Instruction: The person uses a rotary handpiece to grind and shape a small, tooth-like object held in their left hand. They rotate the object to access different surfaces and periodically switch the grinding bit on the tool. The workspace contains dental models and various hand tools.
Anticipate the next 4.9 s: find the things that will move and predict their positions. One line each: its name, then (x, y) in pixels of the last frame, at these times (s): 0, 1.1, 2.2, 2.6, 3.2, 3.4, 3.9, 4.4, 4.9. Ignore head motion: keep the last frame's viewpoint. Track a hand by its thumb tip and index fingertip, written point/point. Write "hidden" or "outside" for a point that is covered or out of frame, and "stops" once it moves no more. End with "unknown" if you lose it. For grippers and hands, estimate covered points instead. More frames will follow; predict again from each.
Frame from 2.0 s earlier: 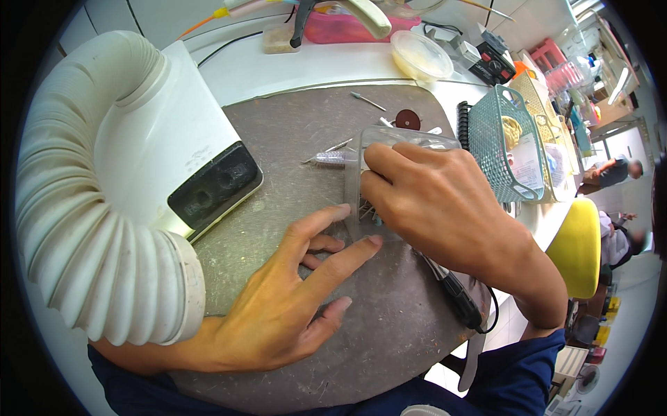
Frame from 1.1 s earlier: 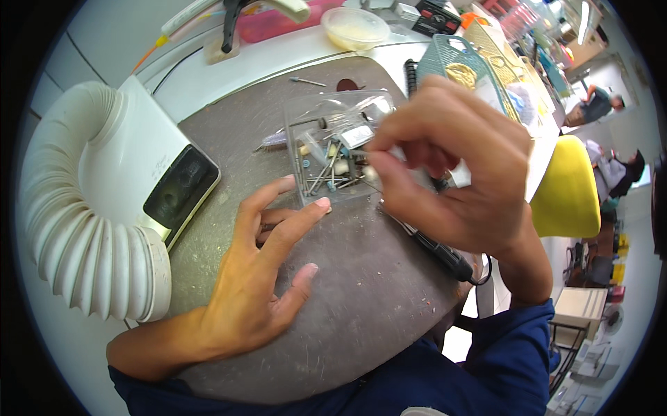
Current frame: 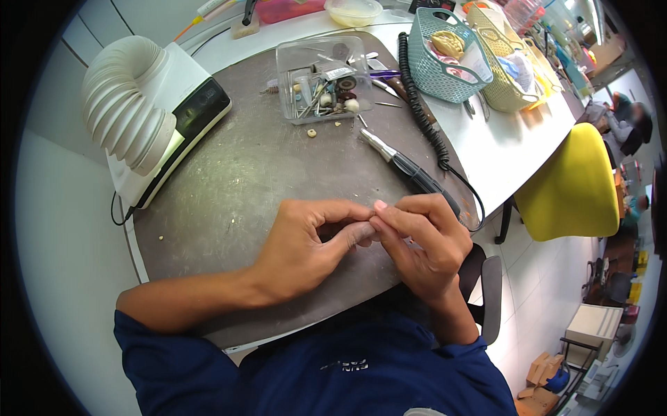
black and silver rotary handpiece: (411, 172) (417, 214) (414, 214) (413, 211) (408, 205) (408, 205) (408, 202) (403, 171) (400, 202)
thin metal grinding bit: hidden (336, 165) (348, 177) (348, 173) (349, 169) (348, 170) (346, 167) (327, 133) (331, 174)
left hand: (371, 231)/(377, 224) (339, 167)/(346, 164) (348, 182)/(358, 170) (342, 172)/(349, 168) (332, 161)/(345, 163) (334, 163)/(347, 165) (336, 167)/(349, 161) (438, 242)/(442, 221) (449, 239)/(451, 206)
right hand: (376, 219)/(383, 203) (407, 223)/(412, 190) (402, 224)/(409, 188) (401, 222)/(406, 183) (396, 217)/(402, 180) (396, 217)/(402, 180) (399, 214)/(403, 176) (395, 187)/(399, 146) (400, 213)/(397, 177)

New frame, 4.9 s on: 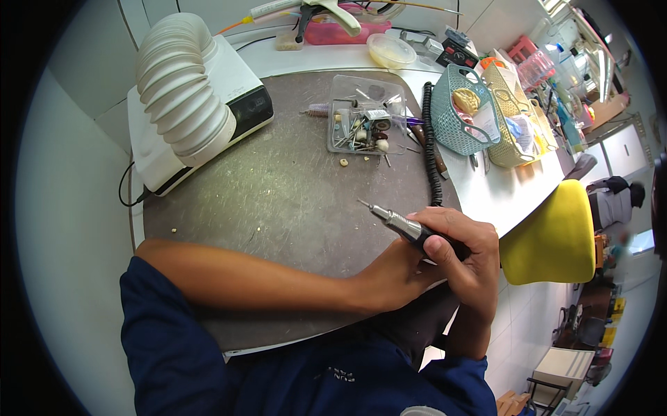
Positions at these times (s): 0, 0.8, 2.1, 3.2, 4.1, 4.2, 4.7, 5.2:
black and silver rotary handpiece: (421, 235) (428, 307) (449, 284) (430, 300) stops
thin metal grinding bit: (364, 203) (344, 346) (401, 244) (382, 260) (378, 263) stops
small ivory tooth crown: (344, 162) (344, 162) (373, 243) (371, 249) stops
left hand: (447, 270)/(451, 243) (376, 228)/(401, 211) (365, 250)/(371, 237) (362, 250)/(367, 246) (366, 254)/(367, 250) stops
right hand: (417, 244)/(418, 214) (388, 341)/(373, 333) (400, 269)/(416, 253) (375, 279)/(400, 268) (369, 284)/(397, 270) stops

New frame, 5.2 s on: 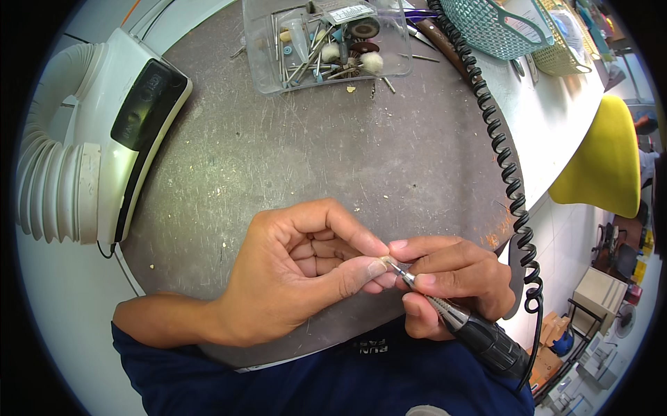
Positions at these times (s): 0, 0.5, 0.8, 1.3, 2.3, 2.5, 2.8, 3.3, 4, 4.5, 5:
left hand: (373, 264)/(376, 251) (373, 264)/(375, 250) (372, 260)/(378, 249) (373, 260)/(382, 238) (379, 265)/(391, 244) (376, 261)/(388, 243) (377, 259)/(387, 242) (377, 261)/(387, 244) (376, 263)/(386, 245) (376, 262)/(387, 247) (376, 259)/(382, 241)
right hand: (386, 294)/(425, 285) (392, 292)/(421, 277) (391, 296)/(429, 280) (395, 311)/(421, 288) (402, 293)/(421, 271) (394, 293)/(421, 278) (400, 295)/(423, 272) (391, 298)/(423, 281) (387, 295)/(419, 280) (391, 298)/(418, 278) (393, 298)/(427, 275)

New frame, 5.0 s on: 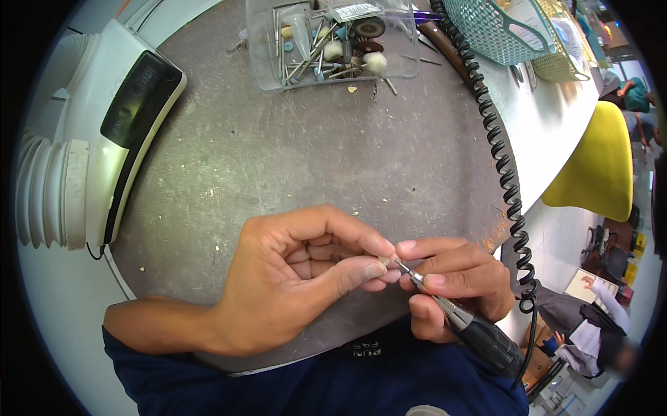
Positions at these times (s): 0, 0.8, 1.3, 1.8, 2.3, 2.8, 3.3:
left hand: (376, 265)/(382, 246) (373, 259)/(366, 243) (370, 262)/(368, 244) (369, 263)/(372, 245) stops
right hand: (391, 303)/(428, 281) (396, 299)/(426, 274) (384, 310)/(417, 294) (391, 302)/(422, 285) (396, 298)/(422, 275) (387, 298)/(418, 281) (392, 304)/(420, 283)

